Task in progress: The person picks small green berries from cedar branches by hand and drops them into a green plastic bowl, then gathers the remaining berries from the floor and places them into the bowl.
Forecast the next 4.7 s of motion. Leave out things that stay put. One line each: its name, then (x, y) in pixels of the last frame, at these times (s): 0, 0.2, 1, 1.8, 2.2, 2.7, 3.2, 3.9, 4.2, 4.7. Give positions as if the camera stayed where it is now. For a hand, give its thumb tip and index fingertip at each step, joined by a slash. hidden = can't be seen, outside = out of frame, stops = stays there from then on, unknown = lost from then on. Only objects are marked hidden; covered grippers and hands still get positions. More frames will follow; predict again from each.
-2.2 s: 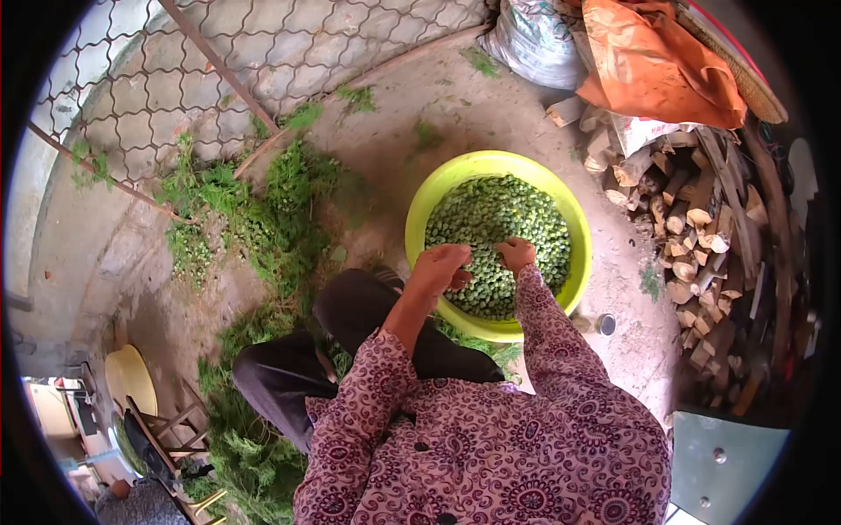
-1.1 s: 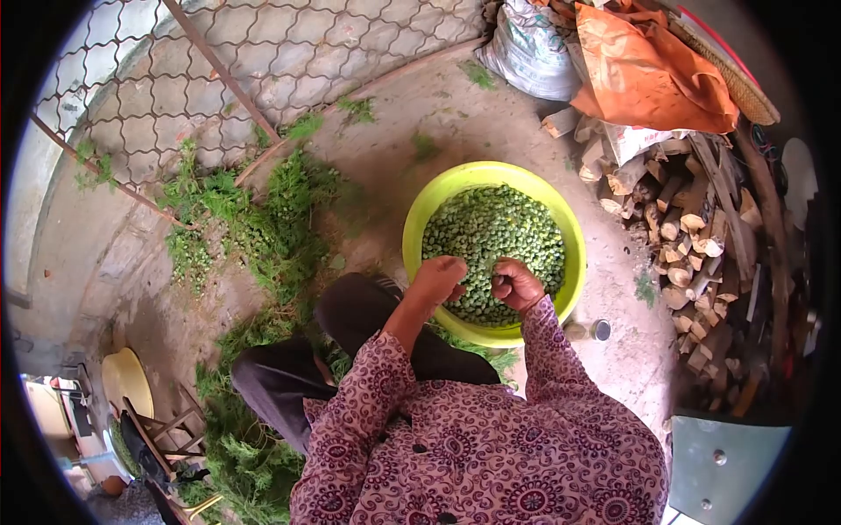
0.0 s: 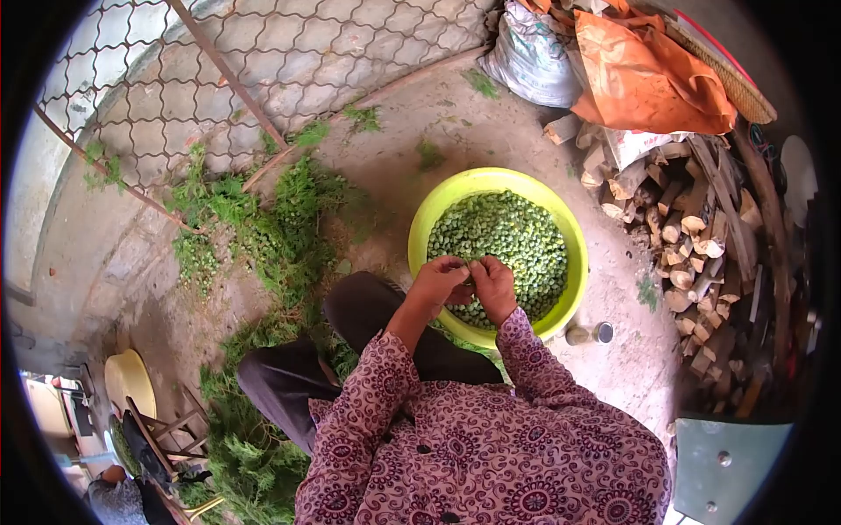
small green cedar sprig with berry: hidden hidden hidden hidden hidden (523, 258) (495, 274) (490, 277) (483, 276) hidden
left hand: (466, 269)/(466, 265) (468, 267)/(469, 263) (472, 261)/(472, 253) (465, 247)/(473, 249) (454, 246)/(466, 251) (463, 246)/(472, 252) (477, 273)/(473, 261) (475, 284)/(478, 281) (480, 287)/(479, 286) (497, 271)/(496, 257)
right hand: (473, 263)/(474, 273) (477, 260)/(479, 268) (508, 316)/(509, 323) (511, 299)/(514, 290) (516, 241)/(527, 232) (526, 256)/(524, 254) (502, 276)/(502, 271) (497, 276)/(496, 272) (490, 276)/(491, 269) (518, 358)/(520, 352)

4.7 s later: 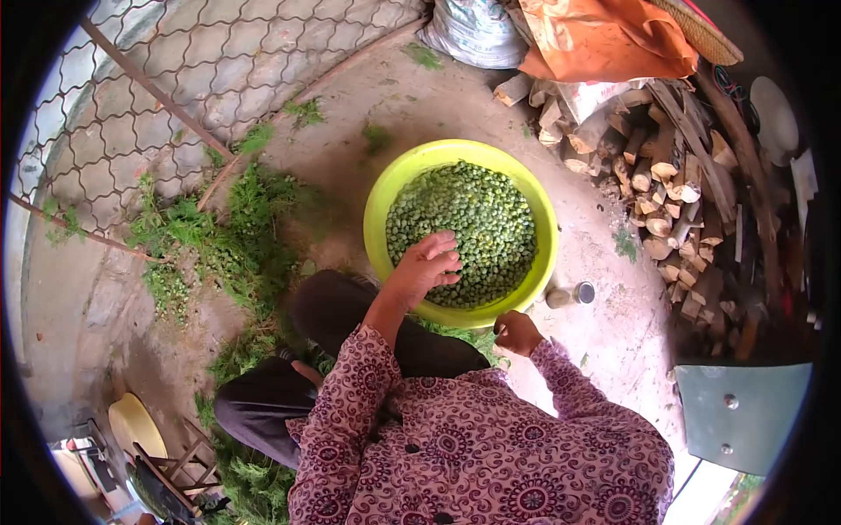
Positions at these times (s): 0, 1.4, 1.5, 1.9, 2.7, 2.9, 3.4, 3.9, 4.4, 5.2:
small green cedar sprig with berry: hidden hidden hidden (459, 257) (431, 265) (431, 268) (464, 261) hidden hidden hidden
left hand: (453, 252)/(452, 236) (406, 237)/(415, 239) (402, 238)/(411, 240) (396, 240)/(407, 241) (425, 267)/(426, 258) (426, 270)/(429, 267) (432, 271)/(432, 269) (400, 241)/(402, 242) (389, 237)/(394, 241) (397, 240)/(400, 243)
right hand: (496, 335)/(498, 328) (456, 264)/(451, 257) (449, 269)/(444, 266) (459, 260)/(458, 257) (445, 262)/(439, 259) (444, 263)/(439, 258) (475, 259)/(470, 257) (449, 296)/(450, 290) (414, 259)/(414, 256) (421, 267)/(416, 258)

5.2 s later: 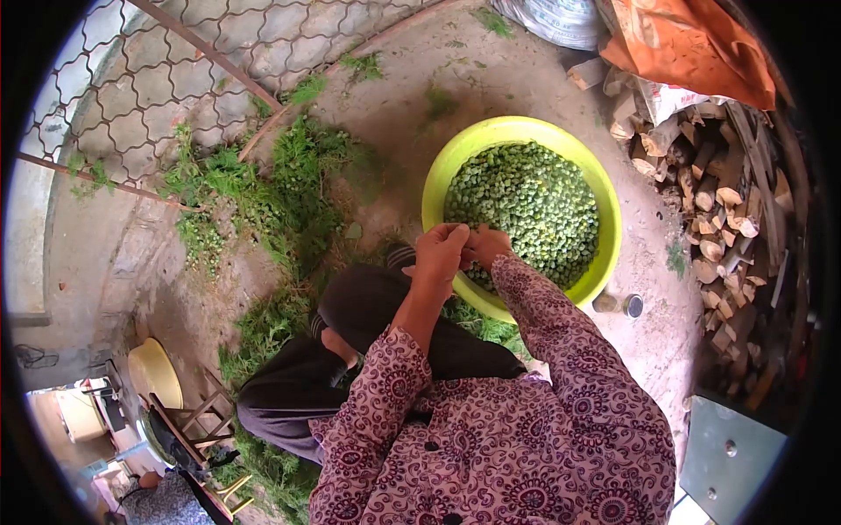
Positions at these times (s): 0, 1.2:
left hand: (465, 227)/(467, 230) (504, 249)/(504, 246)
right hand: (478, 250)/(474, 240) (519, 251)/(513, 252)

